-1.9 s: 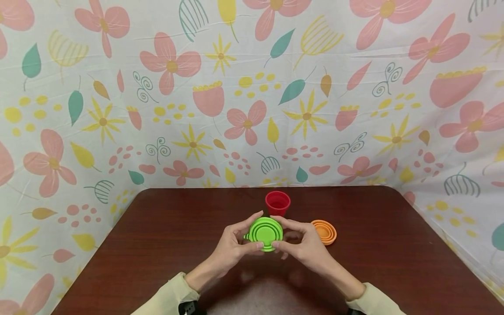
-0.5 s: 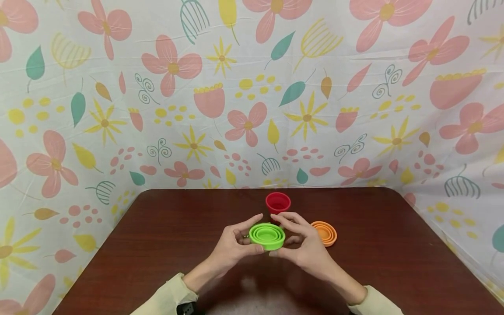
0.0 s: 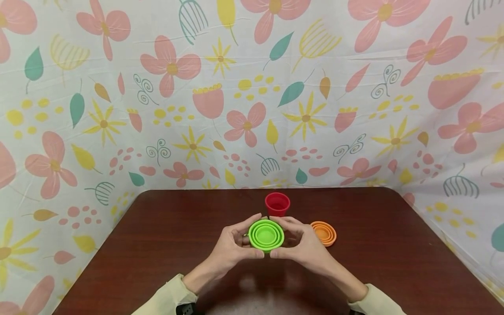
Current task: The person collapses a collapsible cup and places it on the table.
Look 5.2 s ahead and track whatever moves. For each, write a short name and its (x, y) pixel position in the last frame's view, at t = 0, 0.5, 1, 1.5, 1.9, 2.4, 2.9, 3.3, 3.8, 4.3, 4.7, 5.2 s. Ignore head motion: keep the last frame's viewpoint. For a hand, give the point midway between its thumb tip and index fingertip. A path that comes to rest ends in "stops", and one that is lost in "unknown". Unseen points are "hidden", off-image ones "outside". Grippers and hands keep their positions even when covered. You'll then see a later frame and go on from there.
green collapsible cup: (266, 235) (265, 235) (260, 231) (250, 226) (240, 220) (230, 213) (224, 216) (223, 220) stops
left hand: (272, 232) (271, 233) (266, 230) (256, 226) (243, 219) (230, 216) (222, 217) stops
right hand: (277, 234) (275, 234) (269, 230) (259, 226) (249, 218) (239, 212) (233, 214) (231, 218) stops

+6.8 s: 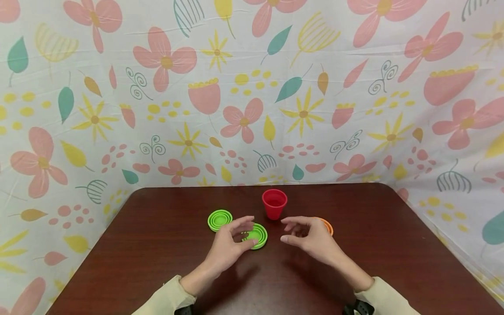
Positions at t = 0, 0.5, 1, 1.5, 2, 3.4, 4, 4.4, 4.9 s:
red collapsible cup: (274, 204) (274, 204) (274, 204) (274, 205) (273, 206) (270, 223) (270, 233) (270, 237) (268, 242)
left hand: (265, 228) (267, 210) (273, 200) (277, 199) (276, 201) (270, 215) (270, 222) (269, 225) (268, 229)
right hand: (289, 231) (296, 205) (292, 201) (288, 201) (287, 202) (285, 216) (287, 222) (285, 225) (284, 229)

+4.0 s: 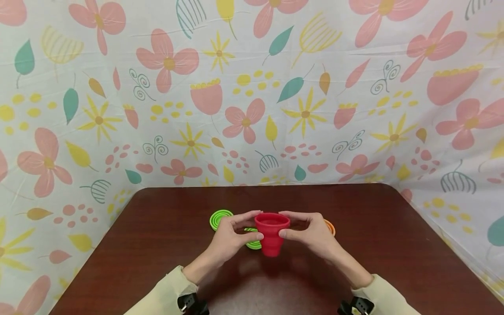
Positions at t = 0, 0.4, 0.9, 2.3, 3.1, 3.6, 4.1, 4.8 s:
red collapsible cup: (272, 233) (271, 237) (269, 242) (268, 244) (268, 238) (267, 233) (272, 230) (269, 229)

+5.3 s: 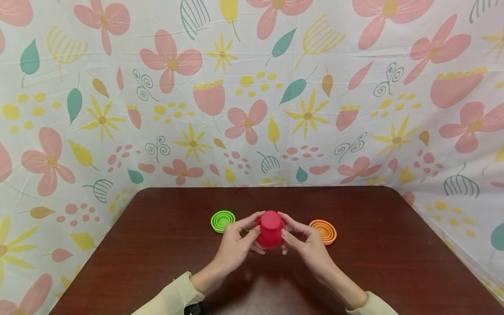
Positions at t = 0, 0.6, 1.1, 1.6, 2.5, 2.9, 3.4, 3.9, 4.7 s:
red collapsible cup: (270, 229) (269, 229) (270, 228) (269, 229) (267, 230) (267, 229) (268, 230) (268, 234) (269, 240)

